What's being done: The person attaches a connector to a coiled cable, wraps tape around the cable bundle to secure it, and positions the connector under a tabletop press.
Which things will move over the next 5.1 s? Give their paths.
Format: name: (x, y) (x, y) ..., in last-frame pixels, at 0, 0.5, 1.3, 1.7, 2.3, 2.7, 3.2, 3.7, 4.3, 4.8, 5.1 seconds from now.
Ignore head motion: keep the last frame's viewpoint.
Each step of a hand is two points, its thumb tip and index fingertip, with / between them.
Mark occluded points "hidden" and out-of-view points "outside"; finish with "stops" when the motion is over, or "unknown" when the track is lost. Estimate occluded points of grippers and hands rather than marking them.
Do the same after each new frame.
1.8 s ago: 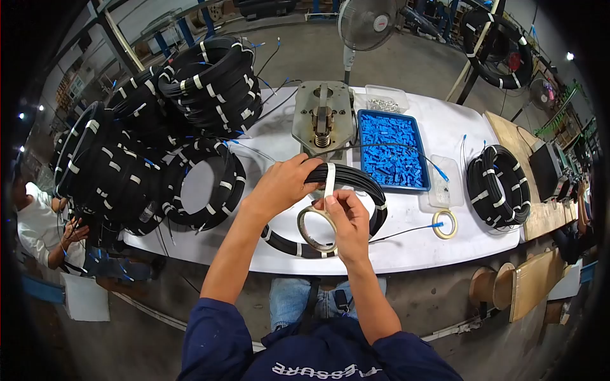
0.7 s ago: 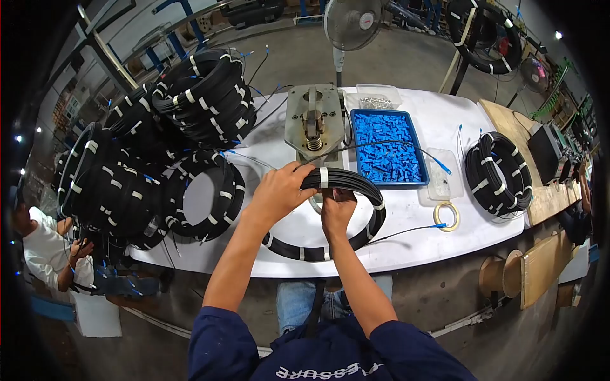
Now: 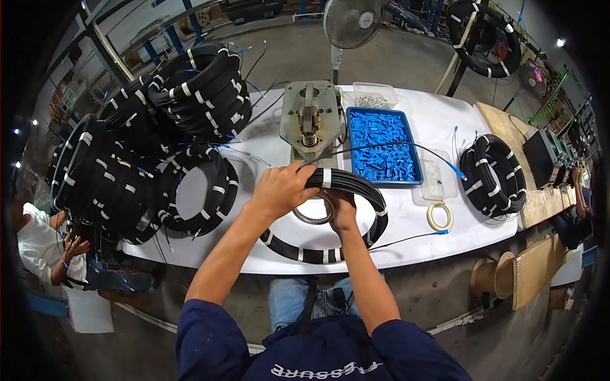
black coiled cable with white tape bands: (323, 216) (328, 211) (317, 211) (318, 211) (324, 206) (325, 206) (324, 206) (322, 204) (371, 229) (417, 213) (465, 199)
roll of masking tape: (313, 207) (316, 211) (329, 221) stops
left hand: (314, 192)/(311, 167) (316, 191)/(318, 167) (276, 192)/(278, 171) (267, 212)/(261, 202) (277, 202)/(252, 186) (276, 195)/(272, 191) (274, 196)/(271, 195) (275, 197)/(270, 193) (336, 216)/(333, 213) (394, 183)/(387, 175) (452, 156)/(440, 139)
right hand: (326, 192)/(319, 182) (324, 179)/(316, 172) (365, 236)/(368, 232) (363, 209)/(369, 198) (371, 197)/(377, 187) (374, 194)/(379, 186) (372, 194)/(377, 185) (370, 191)/(375, 182) (415, 237)/(420, 233) (459, 223)/(465, 219) (500, 217)/(503, 217)

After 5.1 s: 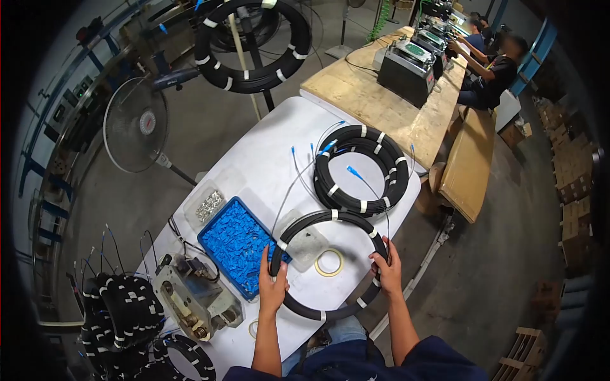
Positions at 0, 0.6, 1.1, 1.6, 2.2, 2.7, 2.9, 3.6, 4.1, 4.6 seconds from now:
black coiled cable with white tape bands: (330, 265) (358, 187) (363, 167) stops
roll of masking tape: (257, 330) (257, 330) (257, 330) (257, 330) (257, 330) (257, 336) (259, 332) (329, 261) stops
left hand: (286, 266)/(268, 248) (319, 175)/(312, 167) (329, 154)/(317, 147) (334, 204)/(326, 191) (249, 351)/(249, 348) (257, 350)/(248, 342) (256, 345)/(249, 338) (290, 313)/(278, 302) (273, 321)/(263, 316) (232, 364)/(230, 361)
right hand: (374, 256)/(382, 238) (398, 176)/(405, 168) (398, 160)/(407, 156) (392, 196)/(406, 187) (277, 312)/(276, 308) (263, 329)/(261, 324) (269, 325)/(268, 319) (341, 262)/(343, 259) (328, 275)/(337, 268) (245, 339)/(246, 334)

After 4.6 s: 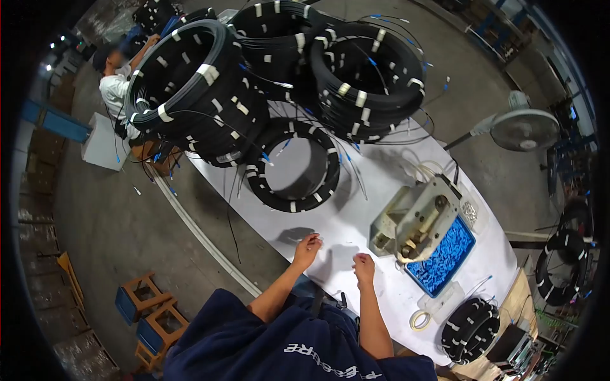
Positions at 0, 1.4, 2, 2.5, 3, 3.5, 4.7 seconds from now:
black coiled cable with white tape bands: (292, 166) (305, 204) (337, 260) (357, 285) (339, 296) (343, 288) (334, 279)
left hand: (320, 242)/(318, 236) (269, 223)/(266, 219) (310, 248)/(309, 242) (336, 282)/(330, 256) (332, 270)/(317, 267) (337, 261)/(330, 255) (329, 248)/(329, 237)
right hand: (354, 256)/(356, 255) (339, 220)/(349, 214) (372, 278)/(370, 264) (370, 306)/(387, 297) (373, 300)/(378, 294) (376, 285)/(382, 278) (373, 271)/(377, 265)

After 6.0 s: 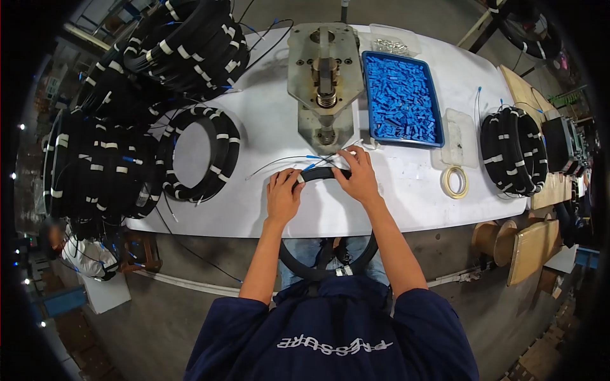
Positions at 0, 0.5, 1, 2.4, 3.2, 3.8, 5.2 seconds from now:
black coiled cable with white tape bands: (326, 224) (327, 224) (322, 221) (309, 219) (309, 218) (309, 218) (319, 212)
left hand: (302, 184)/(300, 171) (302, 185)/(298, 172) (303, 178)/(300, 161) (294, 175)/(288, 159) (304, 174)/(296, 161) (297, 175)/(293, 163) (316, 140)/(316, 137)
right hand: (335, 171)/(338, 154) (345, 162)/(349, 160) (347, 164)/(349, 160) (349, 180)/(352, 173) (336, 182)/(346, 169) (323, 160)/(324, 158) (341, 141)/(344, 140)

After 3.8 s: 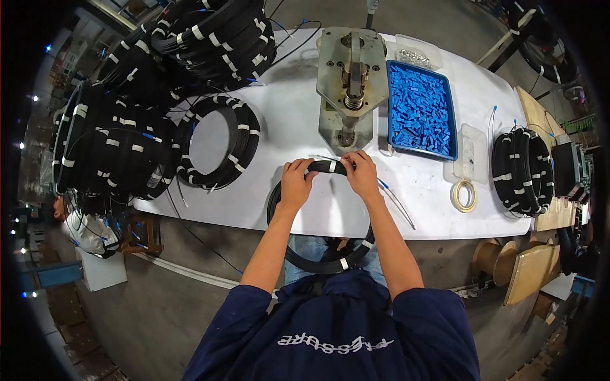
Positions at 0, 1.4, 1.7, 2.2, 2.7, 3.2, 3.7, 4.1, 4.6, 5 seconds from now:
black coiled cable with white tape bands: (321, 216) (332, 211) (343, 212) stops
left hand: (314, 173)/(312, 161) (336, 140)/(336, 138) (329, 151)/(329, 149) (337, 142)/(337, 136) (337, 143)/(337, 136) (334, 143)/(334, 140) (336, 143)/(338, 136) stops
right hand: (341, 161)/(342, 159) (360, 144)/(363, 143) (350, 143)/(353, 142) (363, 142)/(362, 141) stops

